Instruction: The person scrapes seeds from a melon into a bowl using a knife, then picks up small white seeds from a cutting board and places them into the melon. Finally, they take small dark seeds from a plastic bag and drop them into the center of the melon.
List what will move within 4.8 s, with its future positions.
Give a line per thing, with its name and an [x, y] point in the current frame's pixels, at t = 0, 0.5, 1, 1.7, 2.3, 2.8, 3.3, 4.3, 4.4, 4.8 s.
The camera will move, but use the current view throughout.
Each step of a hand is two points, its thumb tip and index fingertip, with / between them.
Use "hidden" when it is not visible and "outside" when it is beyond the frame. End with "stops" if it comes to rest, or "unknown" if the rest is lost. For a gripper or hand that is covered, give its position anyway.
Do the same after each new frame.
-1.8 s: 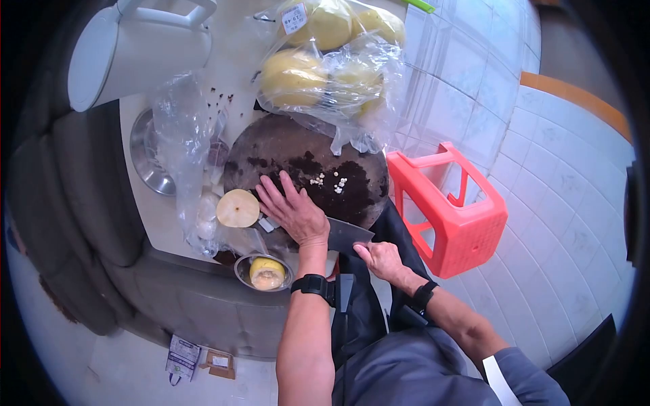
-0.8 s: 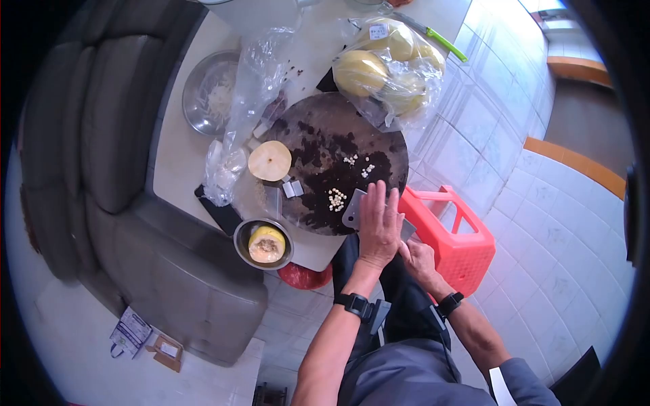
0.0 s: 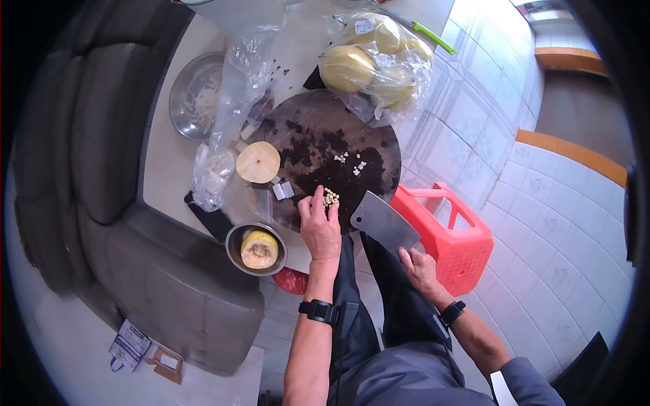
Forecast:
steel cleaver with black handle: [387, 224] [386, 222] [350, 213] [361, 205] [356, 207] [362, 216] [352, 221] [394, 201] stops
small white seeds: [335, 190] [336, 187] [355, 162] [355, 162] [355, 162] [355, 162] [336, 187] [349, 167] stops
left hand: [334, 206]/[322, 189] [325, 205]/[327, 193] [319, 180]/[317, 165] [344, 148]/[315, 131] [353, 151]/[330, 130] [336, 161]/[305, 144] [322, 221]/[307, 206] [337, 196]/[326, 180] [337, 208]/[322, 186] [345, 178]/[340, 166]
right hand: [401, 251]/[410, 262] [401, 248]/[411, 258] [368, 233]/[384, 241] [370, 222]/[386, 232] [361, 230]/[366, 238] [380, 229]/[397, 233] [381, 228]/[402, 227] [403, 247]/[404, 241] stops

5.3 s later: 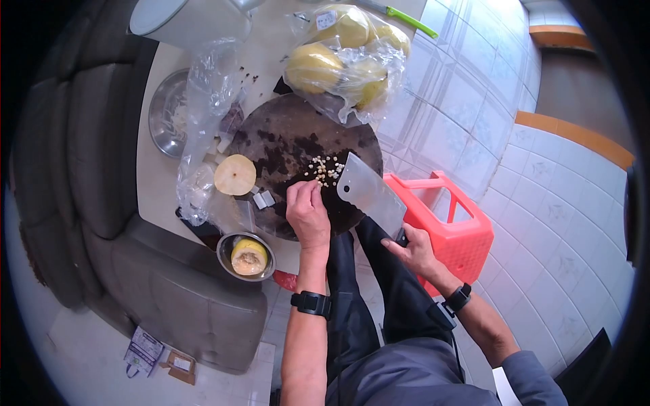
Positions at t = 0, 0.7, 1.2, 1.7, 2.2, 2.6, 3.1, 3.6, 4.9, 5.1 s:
steel cleaver with black handle: [373, 196] [345, 192] [346, 186] [344, 187] [352, 180] [340, 176] [337, 160] [346, 198] [329, 192] [338, 182]
small white seeds: [325, 171] [335, 158] [335, 158] [335, 158] [335, 158] [330, 169] [323, 182] hidden hidden hidden
left hand: [316, 189]/[314, 181] [317, 138]/[289, 120] [311, 129]/[277, 114] [319, 126]/[291, 106] [299, 145]/[273, 131] [272, 180]/[266, 165] [295, 170]/[295, 162] [312, 216]/[313, 208] [285, 248]/[286, 236] [287, 245]/[288, 233]
right hand: [385, 243]/[396, 237] [361, 222]/[384, 217] [364, 206]/[384, 212] [358, 209]/[375, 216] [391, 205]/[411, 191] [394, 193]/[406, 177] [380, 161]/[394, 154] [390, 195]/[405, 179] [381, 192]/[385, 176] [394, 185]/[405, 176]

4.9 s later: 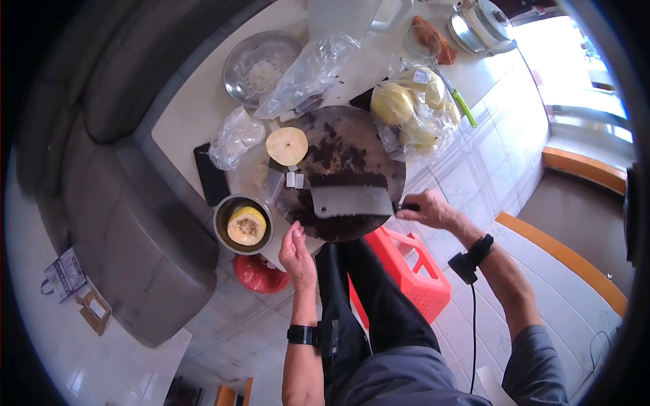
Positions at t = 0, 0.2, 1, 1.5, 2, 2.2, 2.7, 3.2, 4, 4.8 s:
steel cleaver with black handle: [354, 201] [366, 195] [371, 189] [370, 208] [381, 214] [381, 211] [382, 208] [375, 205] [376, 202] [371, 204]
left hand: [296, 230]/[297, 222] [298, 229]/[299, 220] [299, 221]/[300, 211] [360, 173]/[357, 156] [391, 174]/[376, 150] [386, 168]/[368, 147] [385, 164]/[370, 143] [383, 164]/[367, 146] [386, 164]/[371, 140] [390, 169]/[376, 140]
right hand: [399, 217]/[403, 208] [412, 215]/[418, 214] [409, 218]/[418, 217] [371, 254]/[383, 248] [367, 246]/[379, 244] [372, 241]/[381, 245] [376, 236]/[388, 240] [370, 233]/[374, 223] [369, 229]/[373, 236] [359, 233]/[368, 241]

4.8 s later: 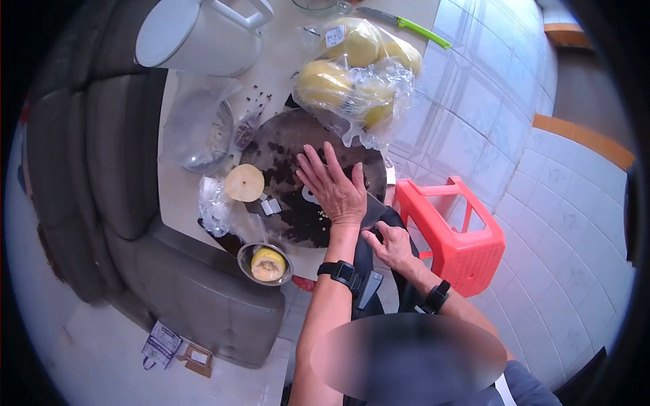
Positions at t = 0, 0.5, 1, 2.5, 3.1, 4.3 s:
steel cleaver with black handle: [357, 206] [354, 204] [360, 202] [331, 222] [329, 220] [341, 220]
left hand: [359, 162]/[324, 143] [360, 163]/[329, 142] [380, 169]/[347, 142] [347, 192]/[312, 171] [340, 188]/[312, 166] [318, 174]/[291, 161]
right hand: [363, 235]/[378, 237] [355, 236]/[371, 241] [368, 237]/[378, 241] [350, 252]/[366, 255] [343, 242]/[356, 251] [367, 223]/[392, 226]

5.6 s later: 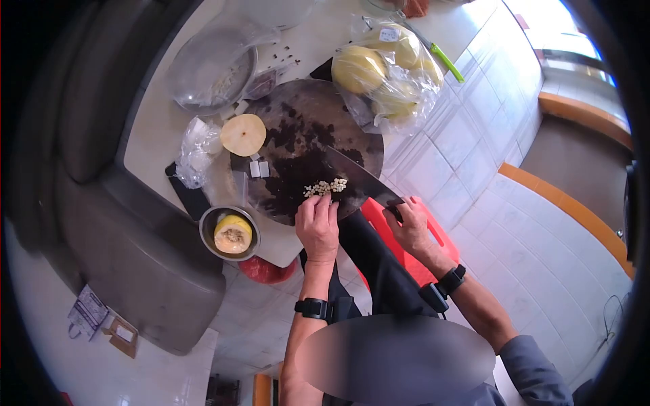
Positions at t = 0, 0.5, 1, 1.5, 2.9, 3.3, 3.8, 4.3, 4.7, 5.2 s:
steel cleaver with black handle: [366, 181] [355, 178] [356, 178] [387, 175] [369, 165] [367, 170] [363, 166] [371, 164] [376, 171] [370, 186]
left hand: [334, 205]/[327, 193] [316, 196]/[308, 192] [314, 202]/[310, 198] [319, 195]/[315, 193] [318, 176]/[315, 169] [350, 123]/[322, 111] [342, 122]/[311, 111] [358, 119]/[334, 103] [374, 139]/[348, 123] [351, 145]/[322, 136]
right hand: [389, 212]/[388, 200] [381, 206]/[372, 189] [387, 207]/[395, 203] [409, 207]/[414, 200] [390, 202]/[393, 193] [380, 195]/[389, 192] [376, 191]/[390, 190] [378, 188]/[392, 189] [393, 200]/[408, 202] [384, 206]/[397, 201]

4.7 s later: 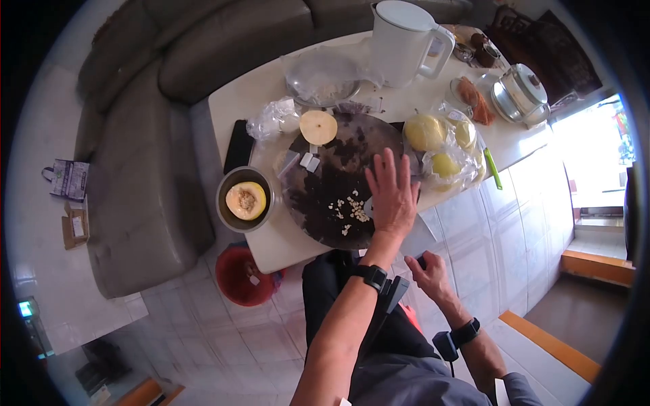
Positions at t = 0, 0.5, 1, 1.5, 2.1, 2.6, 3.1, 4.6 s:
steel cleaver with black handle: [402, 225] [394, 227] [412, 220] [416, 216] [403, 224] [402, 231] [392, 216] [398, 196]
left hand: [416, 184]/[403, 156] [396, 180]/[378, 158] [416, 177]/[406, 153] [366, 231]/[350, 214] [351, 215]/[349, 207] [355, 217]/[356, 212] [350, 215]/[349, 212] [394, 151]/[378, 129]
right hand: [406, 258]/[418, 271] [396, 257]/[409, 263] [409, 253]/[420, 260] [418, 255]/[428, 260] [406, 262]/[416, 266] [410, 268]/[421, 268] [407, 250]/[419, 248] [405, 224]/[421, 235]

